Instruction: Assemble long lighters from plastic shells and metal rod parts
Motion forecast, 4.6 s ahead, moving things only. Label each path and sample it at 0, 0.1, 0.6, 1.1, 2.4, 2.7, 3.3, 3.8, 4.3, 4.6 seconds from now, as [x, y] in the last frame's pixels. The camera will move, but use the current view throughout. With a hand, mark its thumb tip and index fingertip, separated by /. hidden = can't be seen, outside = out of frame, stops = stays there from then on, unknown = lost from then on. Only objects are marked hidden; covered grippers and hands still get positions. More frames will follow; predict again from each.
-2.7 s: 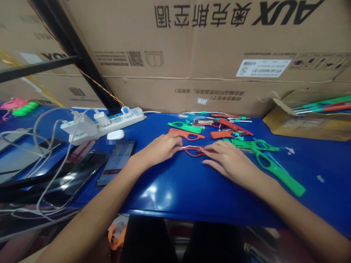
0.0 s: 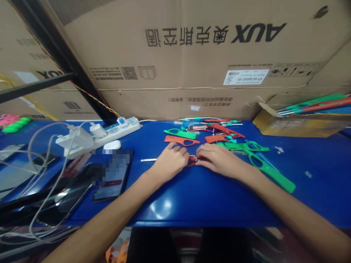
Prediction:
left hand: [186, 156]/[183, 159] [186, 157]/[183, 159] [186, 155]/[185, 156] [186, 155]/[185, 155] [187, 156]/[188, 155] [186, 158]/[187, 158] [187, 160]/[185, 160] [188, 158]/[186, 158] [190, 157]/[189, 158] [192, 159]/[192, 159]
right hand: [195, 163]/[197, 161] [195, 163]/[197, 161] [197, 154]/[193, 155] [194, 154]/[190, 157] [194, 156]/[192, 160] stops

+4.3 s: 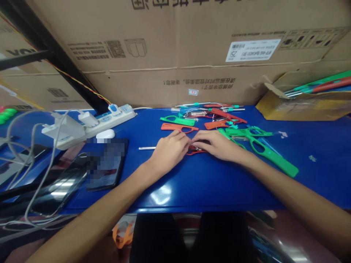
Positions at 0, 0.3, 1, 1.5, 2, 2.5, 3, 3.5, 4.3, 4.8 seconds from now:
red lighter half-shell with metal rod: [192, 149] [190, 149] [188, 147] [188, 147] [188, 146] [188, 147] [186, 146] stops
left hand: [188, 145]/[188, 146] [190, 146]/[190, 146] [188, 150]/[189, 145] [185, 147]/[186, 144] [185, 146]/[185, 144] [188, 146]/[186, 144] [183, 144]/[184, 145] [183, 142]/[183, 144] [181, 143]/[182, 143] [179, 141]/[179, 145]
right hand: [194, 144]/[189, 147] [193, 144]/[191, 146] [193, 151]/[192, 148] stops

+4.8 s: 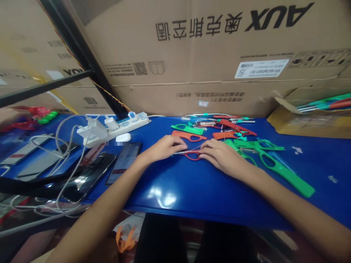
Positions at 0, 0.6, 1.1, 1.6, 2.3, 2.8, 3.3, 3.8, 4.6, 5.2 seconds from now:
left hand: [187, 148]/[188, 152] [191, 151]/[191, 150] [188, 151]/[191, 152] [189, 150]/[192, 152] [189, 148]/[189, 150] [179, 132]/[180, 133] [186, 142]/[189, 141] [187, 162]/[188, 154] [187, 148]/[188, 151] [189, 155]/[191, 155]
right hand: [200, 156]/[198, 156] [199, 157]/[198, 157] [200, 157]/[195, 155] [200, 156]/[193, 155] [196, 160]/[188, 155] unknown

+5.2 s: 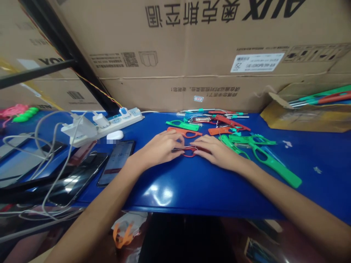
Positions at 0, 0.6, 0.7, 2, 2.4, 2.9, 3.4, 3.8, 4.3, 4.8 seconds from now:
left hand: [184, 152]/[186, 152] [184, 146]/[183, 148] [183, 146]/[183, 148] [187, 144]/[191, 134] [177, 152]/[176, 150] [177, 150]/[176, 147] [177, 150]/[176, 148] [177, 150]/[177, 149] [180, 148]/[179, 150] [181, 149]/[187, 151]

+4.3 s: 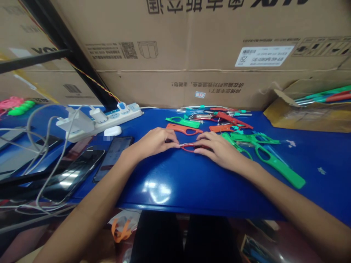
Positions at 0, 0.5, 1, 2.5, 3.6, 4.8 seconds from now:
left hand: [179, 146]/[179, 148] [180, 147]/[186, 149] [180, 146]/[185, 148] [180, 147]/[182, 144] [149, 163]/[155, 153] unknown
right hand: [195, 151]/[190, 147] [194, 152]/[191, 148] [195, 150]/[194, 148] [200, 142]/[196, 142] [203, 135]/[200, 131] [258, 110]/[251, 111]

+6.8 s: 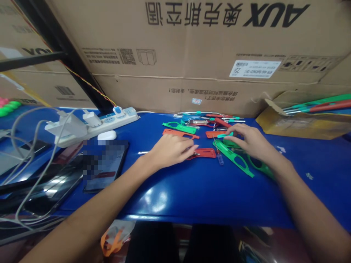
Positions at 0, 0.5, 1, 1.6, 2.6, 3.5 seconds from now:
small teal plastic trigger: [222, 136] [198, 145] [187, 154] [186, 156] [189, 155] [190, 153]
left hand: [197, 147]/[188, 150] [192, 144]/[195, 142] [183, 149]/[184, 150] [181, 153]/[178, 154] [186, 152]/[181, 153] [187, 151]/[182, 150]
right hand: [224, 137]/[226, 138] [204, 153]/[197, 146] [203, 161]/[196, 157] [201, 160]/[195, 161] [201, 157]/[197, 160] [202, 156]/[199, 158]

